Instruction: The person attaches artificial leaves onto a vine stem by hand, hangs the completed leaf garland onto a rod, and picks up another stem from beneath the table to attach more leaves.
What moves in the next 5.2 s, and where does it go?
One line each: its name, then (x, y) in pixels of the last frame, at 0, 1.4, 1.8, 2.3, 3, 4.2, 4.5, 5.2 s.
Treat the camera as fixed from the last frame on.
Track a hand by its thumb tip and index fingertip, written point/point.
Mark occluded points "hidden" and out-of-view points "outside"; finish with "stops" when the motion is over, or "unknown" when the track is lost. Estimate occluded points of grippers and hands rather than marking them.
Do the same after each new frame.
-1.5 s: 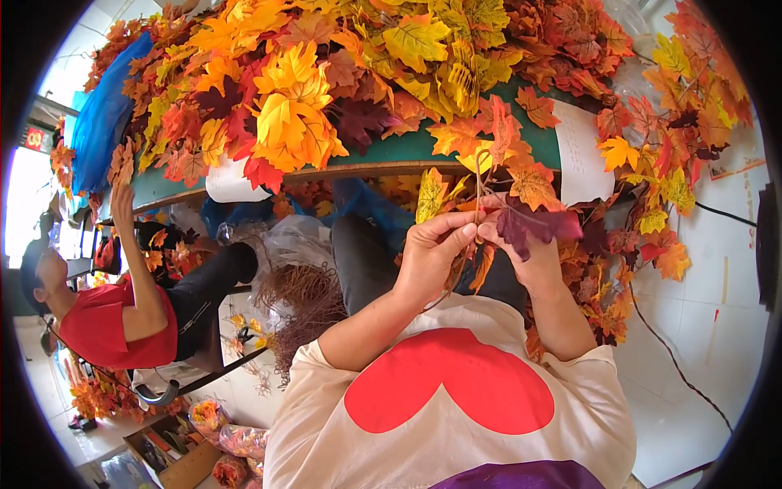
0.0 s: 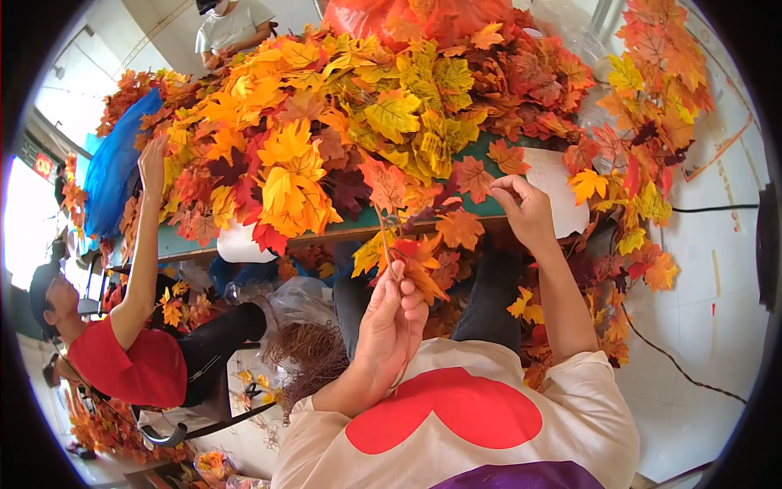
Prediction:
autumn leaf garland vine: (409, 244) (395, 247) (394, 247) (406, 246) (412, 241) (418, 235) (421, 231) (426, 229)
dark purple leaf: (425, 218) (426, 202) (426, 204) (430, 198) (425, 183) (439, 175) (462, 180) (464, 171)
yellow leaf: hidden (468, 126) (496, 92) (532, 159) (500, 153) (461, 291) (464, 299) (452, 293)
left hand: (385, 280)/(396, 261) (388, 280)/(402, 262) (390, 283)/(401, 263) (401, 275)/(410, 255) (405, 256)/(414, 243) (437, 254)/(436, 252) (446, 260)/(444, 257) (445, 263)/(437, 243)
right hand: (498, 189)/(499, 187) (479, 120)/(479, 120) (519, 85)/(520, 86) (545, 142)/(551, 135) (521, 145)/(522, 141) (456, 270)/(461, 263) (457, 272)/(460, 265) (451, 261)/(456, 257)

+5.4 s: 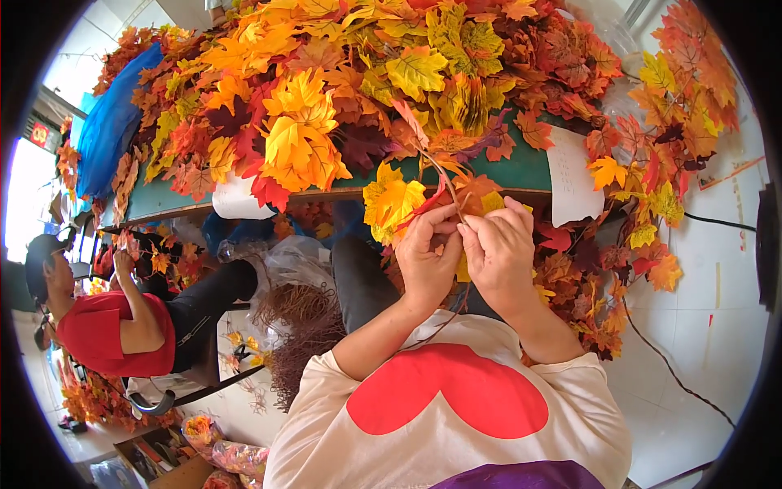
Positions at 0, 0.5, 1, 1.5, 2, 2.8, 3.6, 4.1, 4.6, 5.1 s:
autumn leaf garland vine: (446, 196) (447, 199) (441, 206) (418, 216) (432, 175) (421, 181) (426, 194) (433, 197) (429, 197) (414, 275)
dark purple leaf: (489, 137) (472, 144) (459, 151) hidden hidden hidden hidden hidden hidden hidden
yellow leaf: (466, 264) (495, 259) (504, 223) (445, 242) (449, 127) (442, 123) (447, 138) (455, 138) (435, 132) (418, 241)
orange-red maple leaf: hidden hidden hidden hidden (619, 126) (546, 186) (497, 267) (491, 273) (494, 258) (488, 328)
left hand: (458, 229)/(452, 208) (461, 229)/(456, 204) (453, 246)/(460, 227) (448, 264)/(457, 255) (462, 193)/(466, 178) (458, 195)/(465, 179) (460, 212)/(467, 202) (464, 218)/(472, 214) (464, 233)/(465, 220) (472, 348)/(463, 341)
right hand: (465, 227)/(471, 221) (469, 216)/(468, 219) (470, 185)/(463, 192) (428, 215)/(429, 194) (602, 122)/(606, 121) (558, 158)/(561, 157) (495, 229)/(499, 222) (485, 230)/(490, 223) (478, 212)/(474, 213) (449, 313)/(449, 308)

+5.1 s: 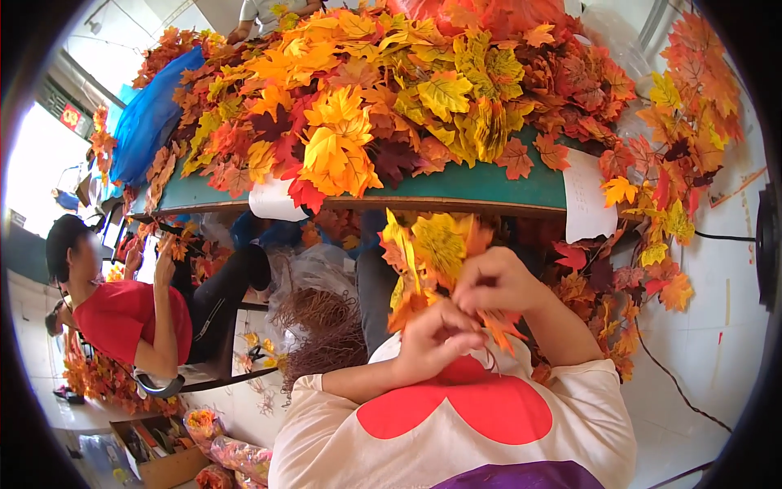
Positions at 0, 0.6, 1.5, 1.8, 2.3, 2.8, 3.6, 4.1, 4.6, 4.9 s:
autumn leaf garland vine: (434, 275) (418, 230) (441, 218) (446, 216) (455, 215) (456, 215) (458, 218) stops
yellow leaf: (440, 244) (400, 204) (405, 198) (406, 200) (409, 202) (419, 196) (425, 197) (429, 196) stops
orange-red maple leaf: (499, 328) (432, 245) (458, 228) (464, 226) (482, 219) (498, 214) (501, 218) stops
pale salmon maple leaf: hidden hidden (514, 156) (502, 178) (546, 137) (491, 279) (494, 280) stops
left hand: (482, 348)/(474, 341) (413, 243)/(410, 240) (428, 230)/(429, 223) (438, 226)/(438, 219) (455, 221)/(455, 215) (460, 228)/(462, 218) (464, 240)/(470, 230) (464, 240)/(471, 230) (468, 244)/(475, 240) (467, 244)/(474, 242)
right hand: (463, 311)/(463, 307) (458, 169)/(461, 166) (520, 161)/(523, 155) (534, 168)/(538, 168) (562, 156)/(566, 163) (481, 254)/(486, 247) (486, 253)/(493, 249) (487, 254)/(492, 250) (486, 255)/(485, 251) (484, 253)/(482, 251)

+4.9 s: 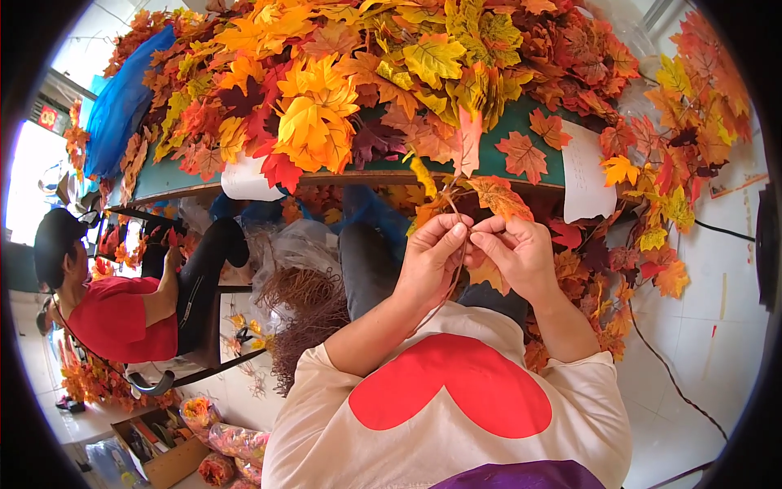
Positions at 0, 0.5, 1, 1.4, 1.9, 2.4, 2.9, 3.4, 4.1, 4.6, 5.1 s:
autumn leaf garland vine: (452, 198) (456, 201) (458, 202) (457, 200) (454, 198) (461, 178) (460, 170) (445, 175) (451, 190) stops
yellow leaf: (422, 174) (425, 170) (426, 174) (423, 175) (422, 175) (427, 153) (424, 158) (413, 161) (410, 170) stops
pale salmon maple leaf: (489, 271) (488, 275) (489, 261) (487, 247) (481, 245) (500, 204) (510, 177) (482, 157) (497, 168) (510, 174) (512, 182)
small orange maple leaf: hidden hidden hidden hidden hidden hidden (626, 126) (569, 130) (496, 262) (493, 257) (488, 267)
left hand: (459, 225)/(467, 222) (464, 231)/(471, 228) (471, 228)/(470, 201) (455, 221)/(463, 212) (453, 226)/(465, 228) (464, 207)/(471, 194) (476, 206)/(479, 180) (463, 191)/(465, 179) (476, 212)/(472, 208) (485, 222)/(483, 222) (472, 236)/(478, 213)
right hand: (479, 235)/(476, 232) (480, 240)/(477, 235) (480, 224)/(475, 225) (479, 206)/(476, 209) (472, 210)/(468, 209) (617, 117)/(622, 115) (637, 107)/(637, 114) (595, 129)/(598, 131) (494, 229)/(496, 207) (497, 228)/(504, 211) (486, 228)/(491, 214)

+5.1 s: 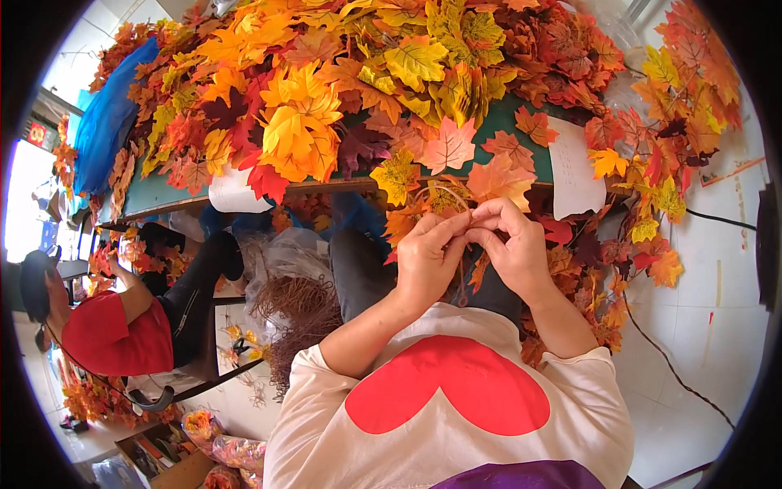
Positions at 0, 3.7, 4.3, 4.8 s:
autumn leaf garland vine: (442, 193) (681, 444) (642, 407) (680, 237)

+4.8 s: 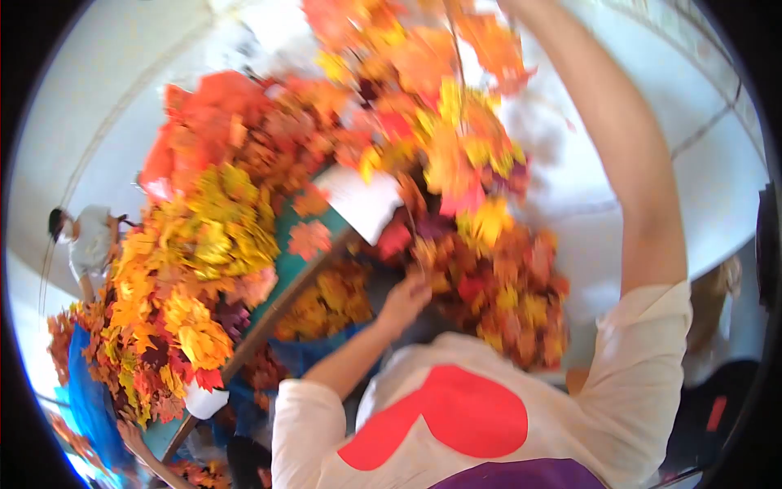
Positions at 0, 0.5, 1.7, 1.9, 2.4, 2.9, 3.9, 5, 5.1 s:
autumn leaf garland vine: (458, 134) (425, 100) (434, 82) (437, 203) stops
left hand: (427, 293)/(426, 279) (354, 345)/(354, 339) (356, 366)/(357, 364) (334, 373)/(332, 367) (397, 451)/(391, 450) (366, 447)/(363, 447) (324, 452)/(318, 455) (335, 427)/(329, 420) (337, 428)/(330, 421)
right hand: outside outside outside (276, 92)/(262, 78) unknown

